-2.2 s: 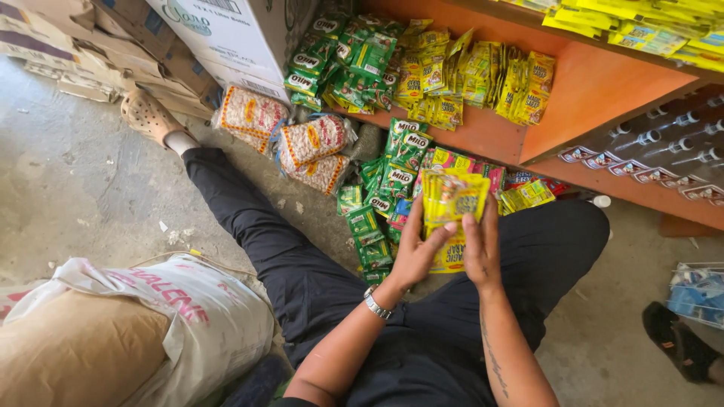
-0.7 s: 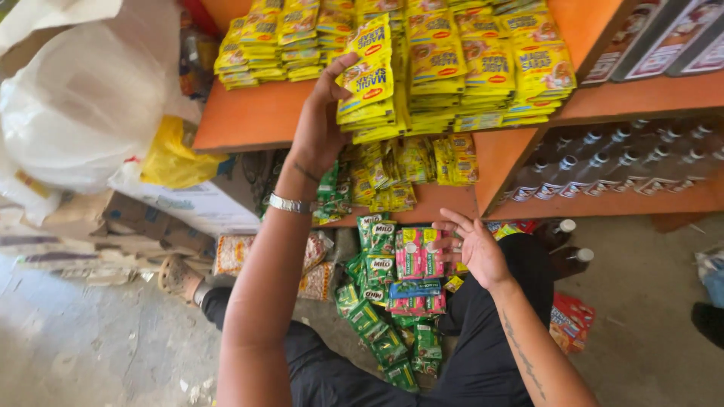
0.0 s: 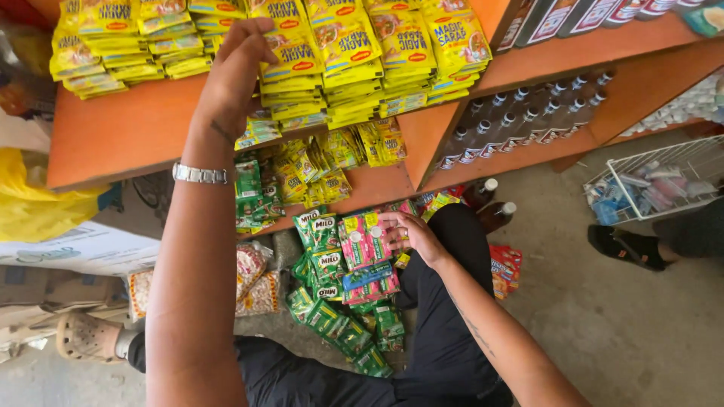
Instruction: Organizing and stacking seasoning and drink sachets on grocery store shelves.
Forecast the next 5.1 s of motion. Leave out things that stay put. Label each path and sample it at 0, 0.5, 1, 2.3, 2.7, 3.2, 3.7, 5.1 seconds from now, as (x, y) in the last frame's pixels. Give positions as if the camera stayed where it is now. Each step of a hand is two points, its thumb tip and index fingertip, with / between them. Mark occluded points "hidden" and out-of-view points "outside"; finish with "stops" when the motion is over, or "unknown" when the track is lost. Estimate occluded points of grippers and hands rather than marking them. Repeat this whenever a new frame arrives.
stack of yellow Magic Sarap sachets: (287, 47) (286, 54) (280, 77) hidden hidden hidden hidden hidden
loose bunch of yellow seasoning sachets: (310, 176) (310, 176) (310, 176) (310, 176) (310, 176) (310, 176) (291, 168) (298, 229)
left hand: (264, 49)/(271, 30) (261, 50)/(267, 50) (267, 51)/(276, 37) (225, 150)/(215, 142) (298, 269)/(301, 265) (311, 283)/(313, 280) (308, 286)/(310, 281) (315, 236)/(301, 237)
right hand: (401, 215)/(382, 218) (373, 195)/(364, 176) unknown

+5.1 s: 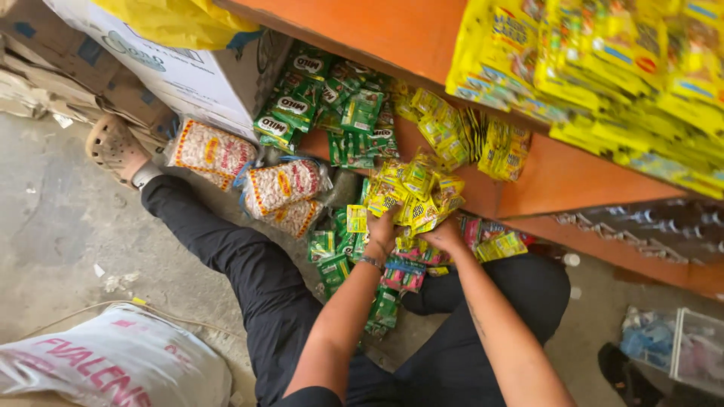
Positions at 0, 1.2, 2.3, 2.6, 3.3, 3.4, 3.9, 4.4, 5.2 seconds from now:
loose bunch of yellow seasoning sachets: (412, 197) (423, 260) stops
stack of yellow Magic Sarap sachets: hidden (412, 210) (391, 230) (400, 247) (386, 252) (387, 252) (394, 256) (384, 255) (414, 241)
left hand: (398, 201)/(381, 190) (392, 239)/(395, 236) (378, 215)/(388, 197) (382, 242)/(385, 240) (375, 265)/(367, 267) (374, 264)/(368, 266) (389, 262)/(378, 250) (375, 256)/(377, 248) (372, 248)/(385, 240)
right hand: (412, 231)/(418, 208) (440, 251)/(427, 211) (386, 276)/(374, 265) (396, 251)/(386, 235) (388, 256)/(386, 245) (393, 254)/(395, 241) (402, 259)/(395, 249) (386, 268)/(377, 257) (421, 237)/(409, 223)

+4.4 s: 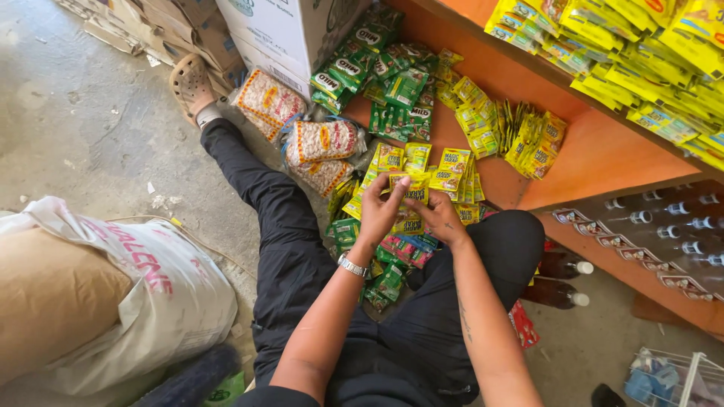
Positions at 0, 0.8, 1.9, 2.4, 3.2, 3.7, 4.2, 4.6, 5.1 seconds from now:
stack of yellow Magic Sarap sachets: (409, 188) (437, 189) (411, 190) (419, 185) (421, 178) (432, 170) (445, 184) (420, 186) (408, 180)
left hand: (403, 179)/(405, 177) (398, 194)/(410, 192) (406, 194)/(401, 180) (407, 194)/(389, 169) (410, 195)/(396, 179) (404, 187)/(389, 173) (387, 189)/(408, 198) (385, 174)/(405, 164) (401, 184)/(388, 162)
right hand: (408, 203)/(402, 195) (446, 175)/(437, 165) (418, 185)/(415, 178) (421, 188)/(417, 174) (427, 182)/(426, 163) (438, 177)/(433, 162) (472, 169)/(461, 155) (438, 178)/(428, 169) (409, 187)/(413, 167)

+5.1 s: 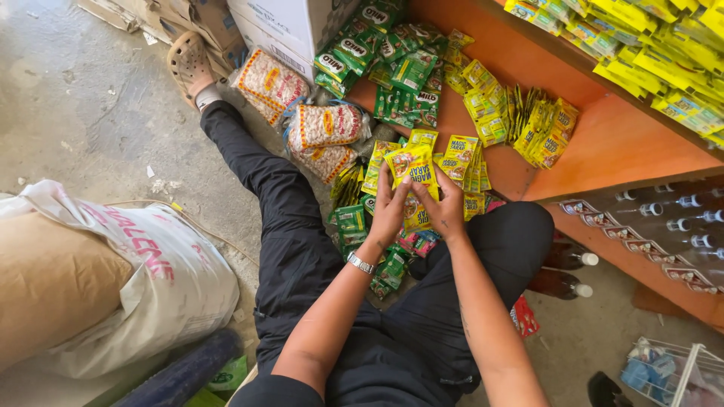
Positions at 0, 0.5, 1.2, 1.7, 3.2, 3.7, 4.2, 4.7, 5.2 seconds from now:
stack of yellow Magic Sarap sachets: (414, 175) (420, 174) (431, 176) (447, 170) (431, 185) (424, 179) (431, 174) (432, 179) (431, 181)
left hand: (407, 179)/(393, 155) (411, 182)/(396, 157) (425, 181)/(410, 169) (449, 184)/(430, 157) (402, 180)/(405, 172) (429, 197)/(414, 175) (436, 199)/(405, 166) (445, 210)/(407, 166) (432, 198)/(414, 174)
right hand: (415, 183)/(420, 162) (418, 187)/(421, 160) (424, 193)/(430, 161) (449, 183)/(449, 160) (455, 170)/(438, 161) (439, 175)/(429, 163) (449, 181)/(442, 158) (459, 183)/(449, 161) (448, 181)/(441, 161)

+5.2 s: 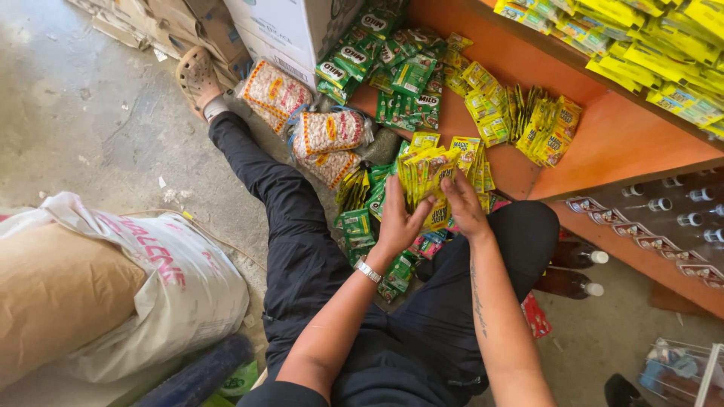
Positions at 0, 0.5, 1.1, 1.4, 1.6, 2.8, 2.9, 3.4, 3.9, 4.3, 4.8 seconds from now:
stack of yellow Magic Sarap sachets: (429, 181) (441, 173) outside outside outside outside outside stops
folded strip of yellow Magic Sarap sachets: hidden hidden hidden hidden hidden hidden hidden (455, 188) (434, 187) (435, 194) (432, 212)
left hand: (431, 198)/(412, 175) (433, 187)/(409, 148) (445, 35)/outside outside outside outside outside (413, 189)/(415, 189) (411, 215)/(411, 206) (410, 209)/(409, 204) (407, 218)/(410, 223)
right hand: (447, 180)/(439, 161) (447, 174)/(461, 143) (510, 48)/outside (483, 91)/(497, 63) (475, 109)/(484, 87) (483, 74)/(512, 7) (487, 99)/(494, 62) (452, 200)/(461, 184) (438, 202)/(438, 201) (421, 232)/(417, 234) (431, 227)/(427, 223)

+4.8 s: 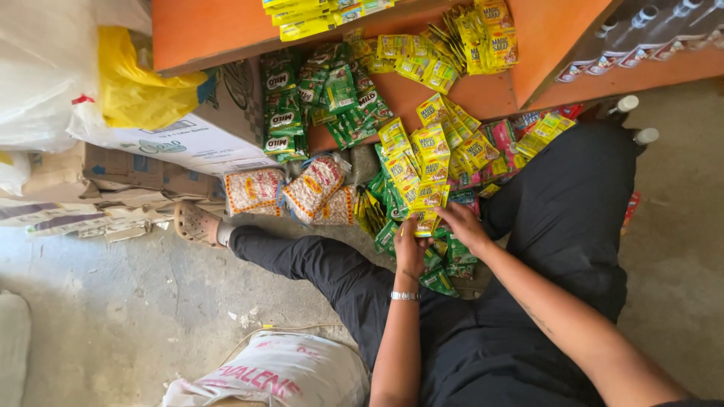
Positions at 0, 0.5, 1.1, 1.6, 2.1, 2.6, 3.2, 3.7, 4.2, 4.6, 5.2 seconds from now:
folded strip of yellow Magic Sarap sachets: (429, 194) (416, 233) (406, 211) (421, 206) (417, 215) (458, 195) (453, 208) (434, 214) (425, 202) (443, 206) (446, 215)
left hand: (412, 218)/(419, 218) (404, 219)/(409, 222) (393, 216)/(390, 208) (408, 222)/(399, 223) (409, 214)/(409, 213) (388, 210)/(390, 198) (413, 214)/(432, 205) (409, 213)/(414, 192) (422, 216)/(409, 198) (437, 222)/(426, 202) (447, 233)/(432, 211)
right hand: (438, 208)/(434, 205) (440, 217)/(437, 226) (426, 231)/(426, 223) (437, 215)/(440, 185) (433, 216)/(425, 209) (464, 194)/(460, 174) (470, 196)/(463, 188) (441, 208)/(443, 191) (432, 217)/(445, 188) (449, 213)/(450, 199) (450, 227)/(460, 204)

